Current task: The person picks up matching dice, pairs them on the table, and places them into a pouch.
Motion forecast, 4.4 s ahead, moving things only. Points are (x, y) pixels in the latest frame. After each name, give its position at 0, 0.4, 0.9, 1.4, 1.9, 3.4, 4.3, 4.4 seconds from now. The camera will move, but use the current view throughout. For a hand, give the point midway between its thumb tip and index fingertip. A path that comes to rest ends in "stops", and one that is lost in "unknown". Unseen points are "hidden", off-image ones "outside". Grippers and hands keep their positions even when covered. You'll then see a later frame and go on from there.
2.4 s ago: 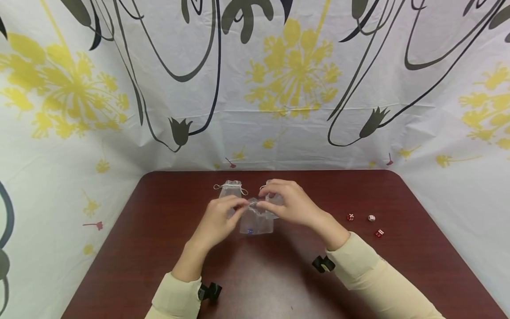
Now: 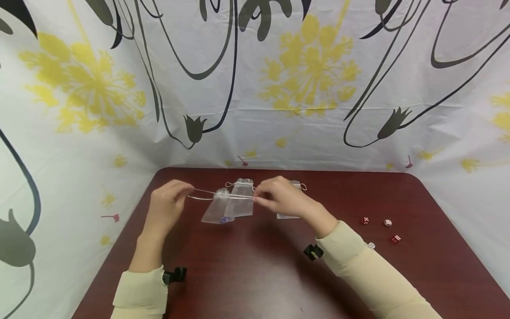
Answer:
sheer white drawstring pouch: (218, 208) (198, 208) (192, 207) (195, 197) (202, 197) stops
left hand: (196, 189) (173, 189) (167, 188) (176, 181) (185, 177) (230, 201) (246, 218) (246, 220)
right hand: (258, 201) (233, 198) (220, 193) (218, 181) (221, 171) (293, 189) (348, 211) (355, 213)

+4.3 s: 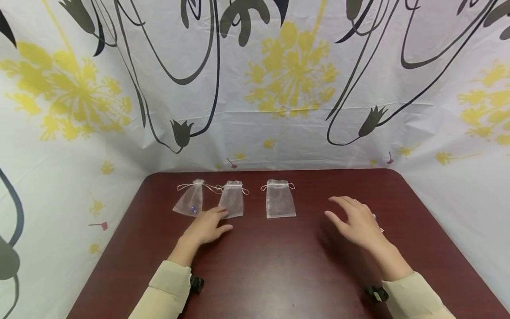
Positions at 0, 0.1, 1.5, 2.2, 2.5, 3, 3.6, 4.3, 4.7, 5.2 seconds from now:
white die with blue pips: hidden hidden (357, 239) (351, 237) (340, 235) (321, 231) (270, 233) (260, 249) stops
right hand: (332, 206) (339, 208) (355, 237) (353, 238) (342, 237) (321, 234) (272, 236) (261, 253) (259, 243) (285, 220)

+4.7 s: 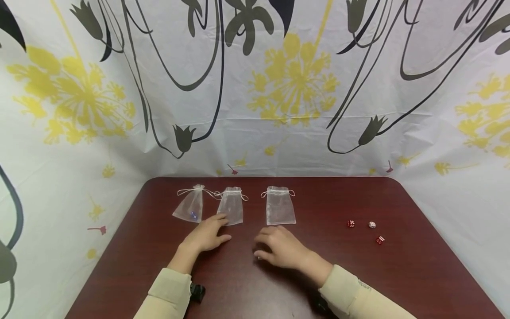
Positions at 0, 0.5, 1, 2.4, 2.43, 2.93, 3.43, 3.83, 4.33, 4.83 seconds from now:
white die with red pips: (372, 224) (372, 224) (372, 224) (372, 224) (372, 224) (372, 224) (372, 224) (373, 223) (372, 216) (371, 204)
right hand: (259, 249) (286, 226) (307, 220) (354, 206) (355, 206) (375, 212) (376, 223) (376, 224) (374, 218) (374, 205)

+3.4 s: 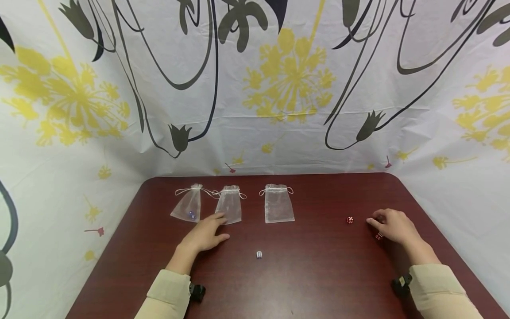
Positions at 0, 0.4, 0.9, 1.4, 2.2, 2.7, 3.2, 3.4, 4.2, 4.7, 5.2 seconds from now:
white die with red pips: (371, 220) (371, 220) (370, 213) (369, 200) (356, 224) (323, 227) (292, 232) (285, 235) (275, 246) (276, 252) (276, 251)
right hand: (375, 219) (374, 221) (373, 214) (372, 201) (358, 226) (326, 228) (296, 235) (289, 238) (280, 249) (280, 255) (279, 241)

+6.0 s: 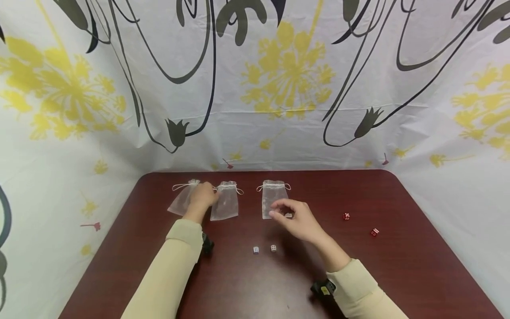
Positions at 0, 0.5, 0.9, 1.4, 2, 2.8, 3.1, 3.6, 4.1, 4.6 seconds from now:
sheer white drawstring pouch: (226, 201) (228, 202) (230, 200) (238, 193) (249, 203) (256, 207) (258, 203) (257, 204) (254, 207) (250, 211)
left hand: (221, 195) (225, 198) (227, 194) (233, 187) (244, 196) (251, 206) (247, 194) (253, 195) (250, 195) (247, 192)
right hand: (275, 212) (279, 213) (277, 212) (280, 207) (281, 200) (274, 199) (274, 200) (274, 202) (273, 198) (269, 200)

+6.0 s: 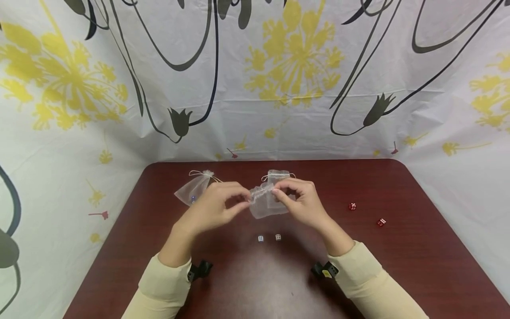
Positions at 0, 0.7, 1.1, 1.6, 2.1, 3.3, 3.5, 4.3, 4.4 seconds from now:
white die with blue pips: (261, 238) (261, 238) (261, 238) (261, 238) (261, 238) (270, 213) (276, 199) (257, 191) (257, 208)
sheer white drawstring pouch: (267, 201) (262, 202) (248, 201) (249, 195) (251, 199) (250, 201) (251, 201) (257, 206) (258, 207)
left hand: (256, 204) (254, 202) (249, 199) (243, 196) (244, 198) (245, 199) (245, 199) (254, 203) (254, 203)
right hand: (278, 193) (278, 195) (274, 197) (267, 223) (262, 241) (273, 215) (278, 202) (261, 193) (261, 192)

